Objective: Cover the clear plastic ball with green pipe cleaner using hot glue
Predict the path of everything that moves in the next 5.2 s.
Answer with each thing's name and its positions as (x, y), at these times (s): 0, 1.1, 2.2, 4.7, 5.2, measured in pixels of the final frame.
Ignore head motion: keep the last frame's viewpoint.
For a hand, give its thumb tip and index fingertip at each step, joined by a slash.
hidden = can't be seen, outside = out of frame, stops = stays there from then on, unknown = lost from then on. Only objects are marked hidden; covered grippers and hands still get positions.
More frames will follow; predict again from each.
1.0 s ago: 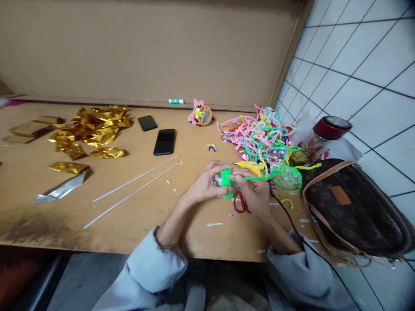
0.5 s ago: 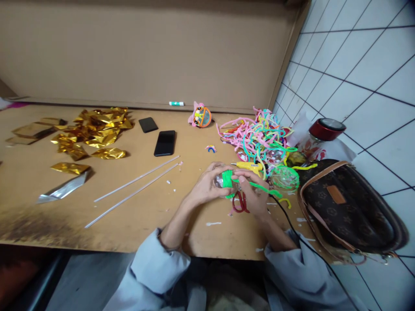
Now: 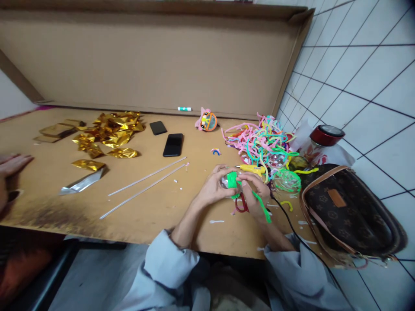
clear plastic ball wrapped with green pipe cleaner: (230, 181) (233, 180) (243, 179) stops
left hand: (236, 192)/(239, 171) (240, 191)/(240, 172) (250, 188)/(247, 170) (248, 184)/(244, 168) (249, 185)/(245, 169)
right hand: (244, 182)/(238, 180) (251, 189)/(251, 174) (270, 195)/(269, 185) unknown

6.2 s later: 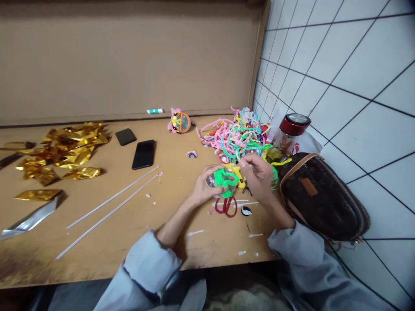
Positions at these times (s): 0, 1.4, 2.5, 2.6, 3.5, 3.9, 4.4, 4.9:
clear plastic ball wrapped with green pipe cleaner: (220, 180) (221, 182) (221, 183) (221, 183) (222, 187) (223, 191) stops
left hand: (228, 188)/(226, 170) (229, 191)/(228, 171) (229, 195)/(224, 174) (229, 195)/(224, 175) (226, 204)/(227, 184) (227, 210)/(230, 193) stops
right hand: (242, 160)/(242, 169) (234, 178)/(229, 180) (231, 186)/(229, 189) (230, 186)/(229, 190) (243, 180)/(236, 178) (234, 178)/(232, 177) (234, 176)/(233, 179) (233, 176)/(232, 180)

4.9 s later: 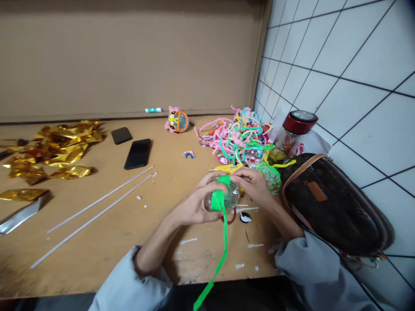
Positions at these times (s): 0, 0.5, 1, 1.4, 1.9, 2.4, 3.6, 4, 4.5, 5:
clear plastic ball wrapped with green pipe cleaner: (221, 195) (222, 195) (221, 194) (222, 194) (222, 195) (222, 196) (221, 193) (224, 189) (221, 187) (215, 185)
left hand: (224, 216)/(229, 195) (224, 216)/(231, 197) (224, 214)/(229, 196) (226, 214)/(230, 196) (224, 215)/(230, 196) (223, 215)/(230, 197) (226, 213)/(229, 192) (227, 204)/(231, 182) (229, 199)/(228, 175) (224, 193)/(220, 173)
right hand: (231, 178)/(230, 182) (232, 174)/(232, 182) (230, 180)/(229, 178) (230, 179)/(229, 177) (234, 180)/(227, 185) (233, 180)/(228, 188) (233, 178)/(225, 185) (236, 175)/(226, 169) (240, 176)/(228, 170) (234, 183)/(226, 177)

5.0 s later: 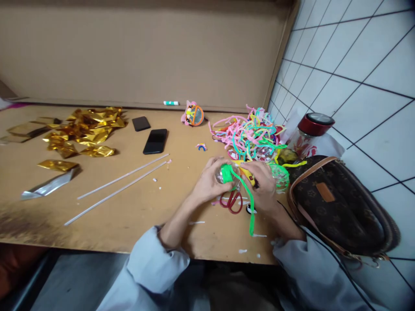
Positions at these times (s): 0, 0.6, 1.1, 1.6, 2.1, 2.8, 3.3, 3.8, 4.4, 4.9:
clear plastic ball wrapped with green pipe cleaner: (227, 175) (226, 173) (228, 177) (228, 176) (228, 177) (216, 165) (217, 165) (226, 172) (231, 176) (231, 176)
red-handled scissors: (231, 199) (231, 199) (231, 199) (231, 199) (231, 199) (232, 198) (230, 204) (242, 205) stops
left hand: (234, 184)/(232, 165) (235, 184)/(231, 163) (238, 198)/(233, 163) (230, 192)/(233, 165) (228, 191)/(233, 165) (225, 175)/(216, 153) (225, 176)/(218, 154) (232, 186)/(229, 160) (236, 194)/(239, 165) (234, 192)/(238, 164)
right hand: (245, 175)/(238, 168) (237, 182)/(230, 178) (240, 180)/(232, 181) (241, 180)/(232, 179) (241, 182)/(231, 183) (222, 199)/(228, 197) (230, 205)/(228, 208) (248, 178)/(243, 177) (244, 176)/(238, 171) (243, 177)/(234, 175)

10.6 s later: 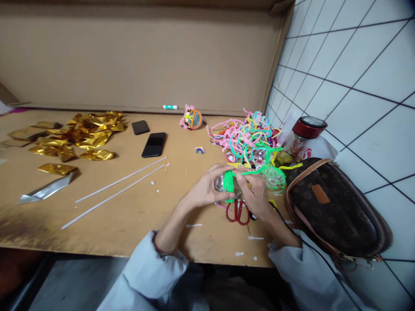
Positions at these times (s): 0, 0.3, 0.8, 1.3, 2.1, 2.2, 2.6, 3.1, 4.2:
clear plastic ball wrapped with green pipe cleaner: (227, 182) (227, 183) (226, 183) (225, 181) (225, 182) (224, 181) (222, 178) (220, 177) (219, 177)
left hand: (237, 198)/(237, 171) (236, 197)/(237, 173) (235, 196)/(236, 174) (233, 194)/(234, 173) (234, 195)/(236, 173) (232, 193)/(234, 172) (230, 189)/(231, 170) (227, 190)/(228, 169) (228, 187)/(227, 167)
right hand: (237, 176)/(230, 179) (238, 175)/(233, 183) (236, 178)/(230, 177) (238, 178)/(231, 178) (238, 178)/(232, 177) (237, 179)/(235, 171) (238, 179)/(233, 179) (236, 177)/(232, 179) (236, 177)/(235, 172)

